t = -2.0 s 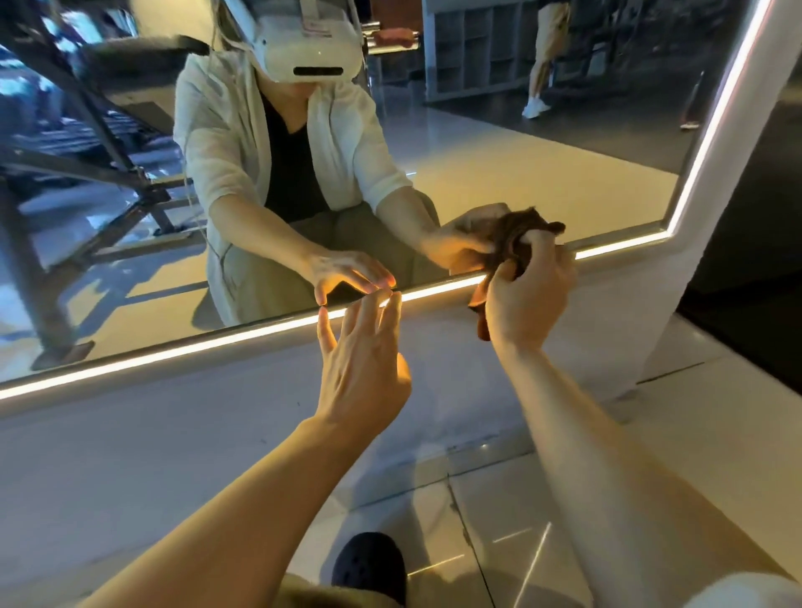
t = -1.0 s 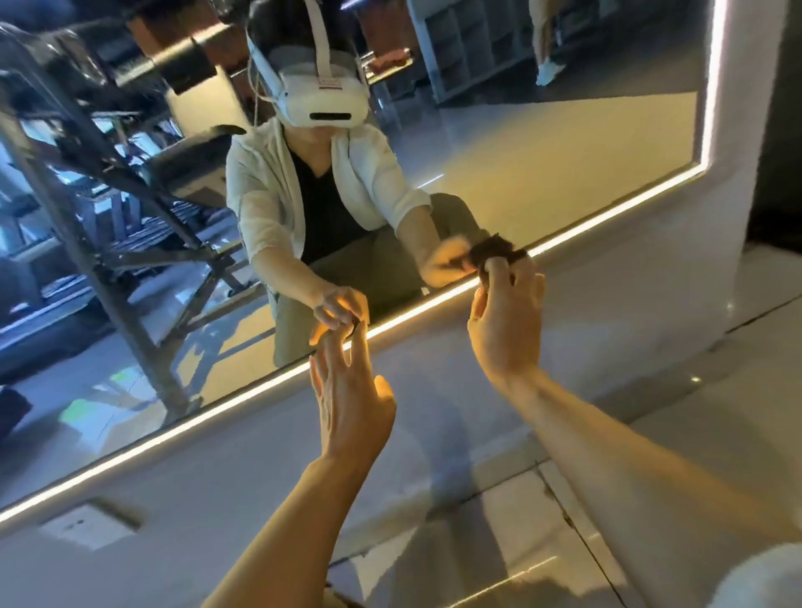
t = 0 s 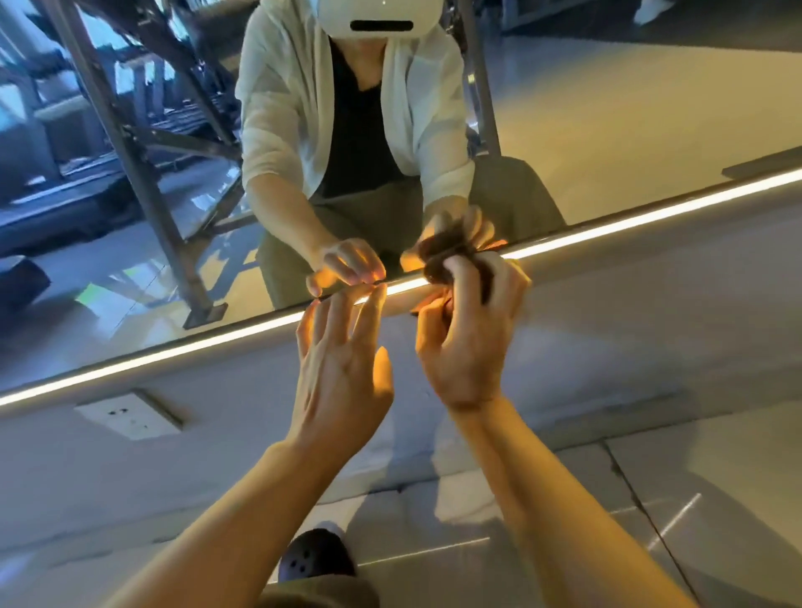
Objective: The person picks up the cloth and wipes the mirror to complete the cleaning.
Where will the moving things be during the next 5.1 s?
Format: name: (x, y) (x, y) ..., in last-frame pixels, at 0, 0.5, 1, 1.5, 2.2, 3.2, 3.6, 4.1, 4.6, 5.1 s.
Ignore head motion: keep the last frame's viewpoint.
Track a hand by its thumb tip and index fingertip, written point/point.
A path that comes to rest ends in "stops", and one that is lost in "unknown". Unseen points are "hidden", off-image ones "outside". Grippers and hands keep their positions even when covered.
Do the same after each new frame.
dark brown cloth: (456, 278) (405, 344) (409, 287) (401, 293) (312, 307) (205, 323) (237, 339) (241, 365) (130, 344) (148, 368)
left hand: (372, 355)/(376, 278) (341, 376)/(352, 305) (334, 362)/(345, 292) (313, 367)/(322, 305) (203, 397)/(200, 343) (125, 413)/(121, 352) (120, 398)/(127, 354) (76, 416)/(77, 369) (14, 434)/(19, 385) outside
right hand: (447, 294)/(447, 264) (424, 332)/(418, 315) (424, 293)/(439, 243) (407, 288)/(423, 251) (323, 313)/(333, 269) (199, 335)/(204, 301) (231, 353)/(239, 322) (232, 376)/(259, 358) (122, 354)/(145, 329) (146, 381)/(174, 363)

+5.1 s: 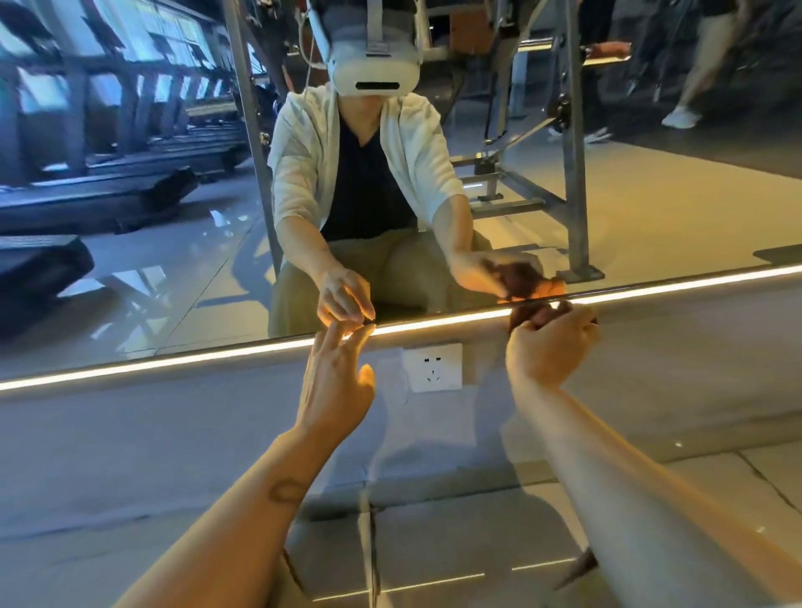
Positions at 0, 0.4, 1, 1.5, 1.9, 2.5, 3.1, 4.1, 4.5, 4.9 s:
dark brown cloth: (536, 315) (441, 329) (418, 309) (340, 339) (350, 362) (233, 370) (164, 352) (132, 391) (26, 398) outside
left hand: (361, 364)/(370, 317) (306, 378)/(318, 328) (262, 369)/(279, 331) (259, 367)/(280, 336) (241, 387)/(265, 356) (170, 393)/(198, 351) (58, 419)/(81, 373) outside outside outside
right hand: (548, 323)/(566, 311) (440, 332)/(460, 315) (394, 321)/(422, 299) (331, 352)/(350, 325) (334, 358)/(347, 344) (237, 373)/(232, 356) (137, 366)/(131, 358) (113, 386)/(148, 377) (25, 387)/(32, 369) outside

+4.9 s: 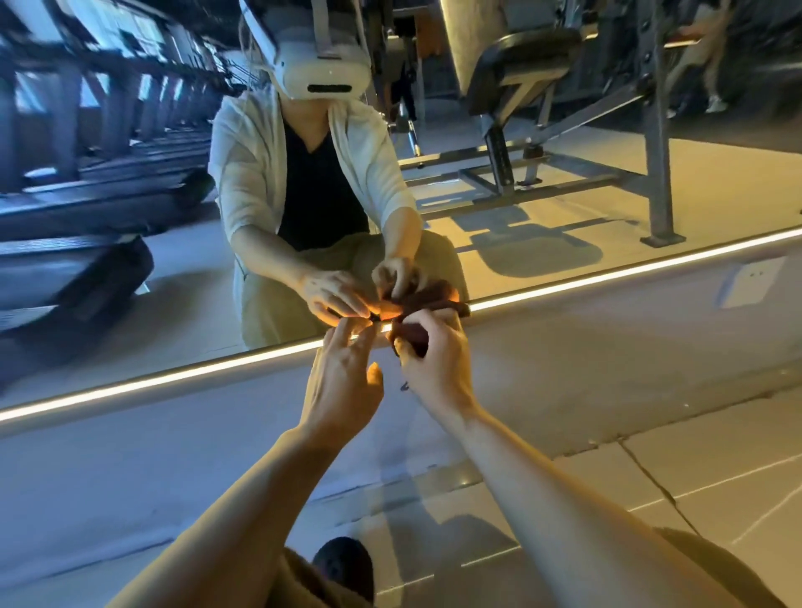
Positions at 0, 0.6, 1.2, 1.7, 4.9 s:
dark brown cloth: (420, 326) (412, 317) (435, 328) (400, 355) hidden
left hand: (369, 374)/(380, 325) (281, 407)/(291, 353) (232, 408)/(237, 359) (260, 384)/(281, 346) unknown
right hand: (403, 335)/(404, 323) (387, 328)/(403, 309) (419, 327)/(444, 324) (380, 356)/(395, 342) unknown

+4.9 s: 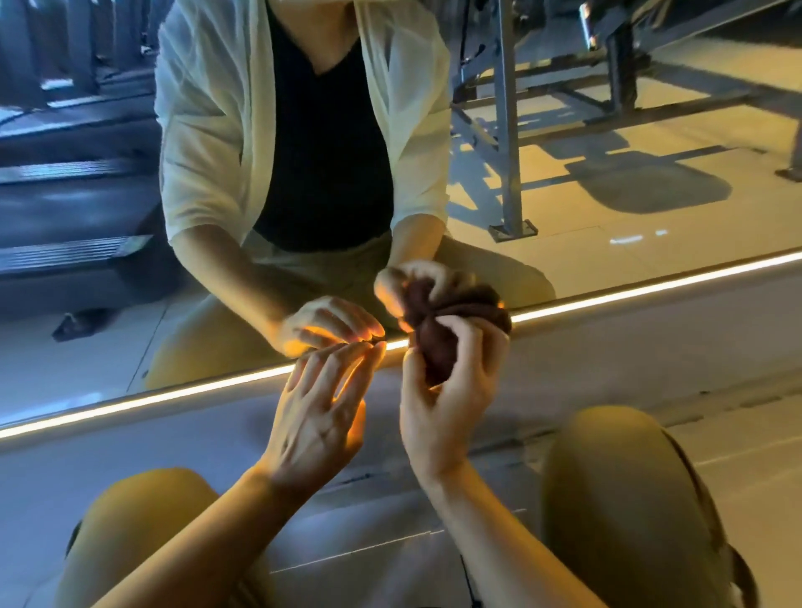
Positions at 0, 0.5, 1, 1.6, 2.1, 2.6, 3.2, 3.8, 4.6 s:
dark brown cloth: hidden hidden hidden (300, 348) (173, 417) (162, 421) (187, 399) outside (92, 446)

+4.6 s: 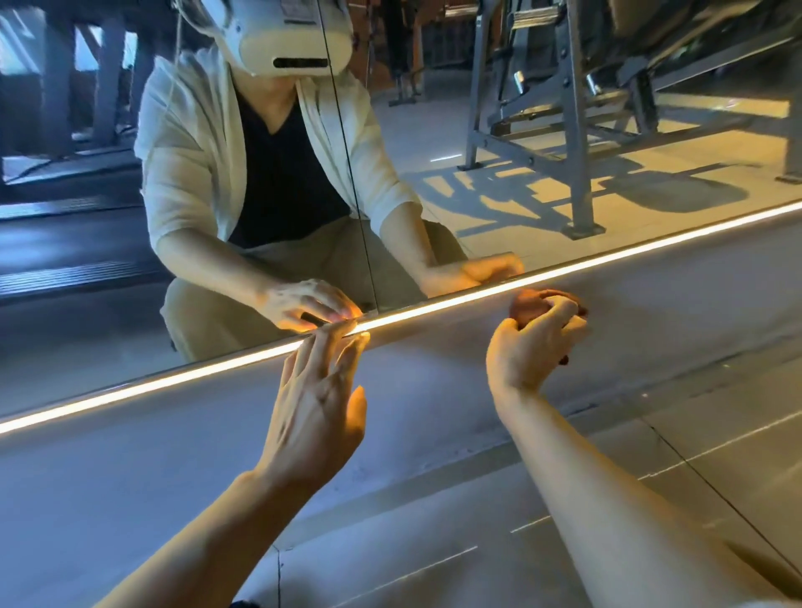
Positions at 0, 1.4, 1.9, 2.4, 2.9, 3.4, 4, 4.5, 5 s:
dark brown cloth: (536, 308) (335, 314) (323, 343) (251, 398) (268, 375) (176, 361) (114, 385) (25, 496) (95, 408)
left hand: (353, 399)/(361, 340) (217, 432)/(221, 360) (166, 473)/(173, 407) (152, 454)/(155, 387) (140, 446)/(153, 387) (61, 454)/(82, 407) (1, 494)/(27, 432) outside outside
right hand: (519, 333)/(537, 305) (303, 349)/(297, 327) (307, 352)/(312, 324) (260, 377)/(260, 368) (252, 371)/(265, 358) (146, 377)/(159, 357) (71, 432)/(87, 411) (40, 501)/(21, 436) (103, 415)/(106, 360)

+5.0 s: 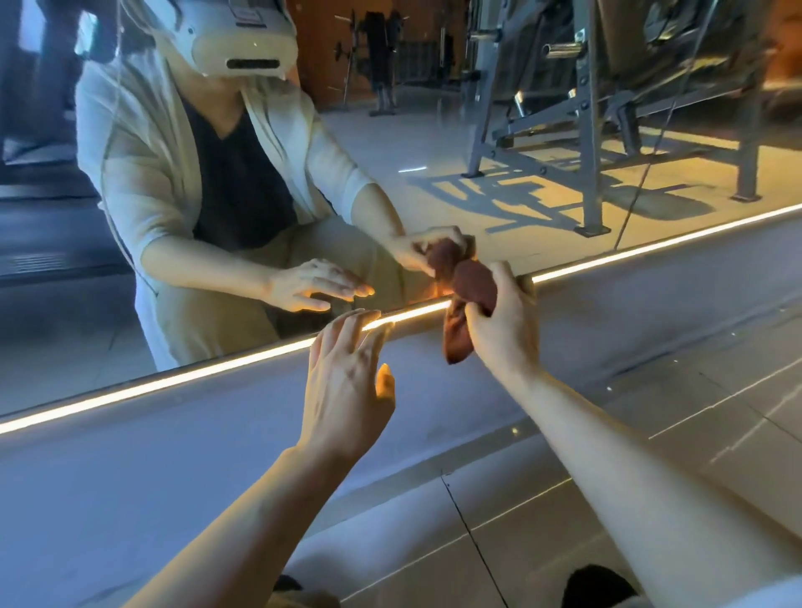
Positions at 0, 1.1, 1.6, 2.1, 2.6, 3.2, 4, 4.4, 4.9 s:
dark brown cloth: (469, 301) (433, 300) (360, 306) (180, 359) (290, 334) (275, 388) (233, 359) (162, 386) (61, 424)
left hand: (376, 380)/(383, 334) (250, 422)/(269, 367) (145, 425)/(162, 370) (102, 442)/(141, 398) (137, 431)/(157, 382) (160, 442)/(180, 394) outside/(8, 446) outside outside
right hand: (482, 303)/(482, 265) (432, 313)/(448, 284) (338, 322)/(357, 300) (157, 389)/(148, 373) (285, 344)/(298, 321) (277, 412)/(282, 350) (214, 375)/(252, 342) (149, 407)/(167, 368) (50, 465)/(59, 401)

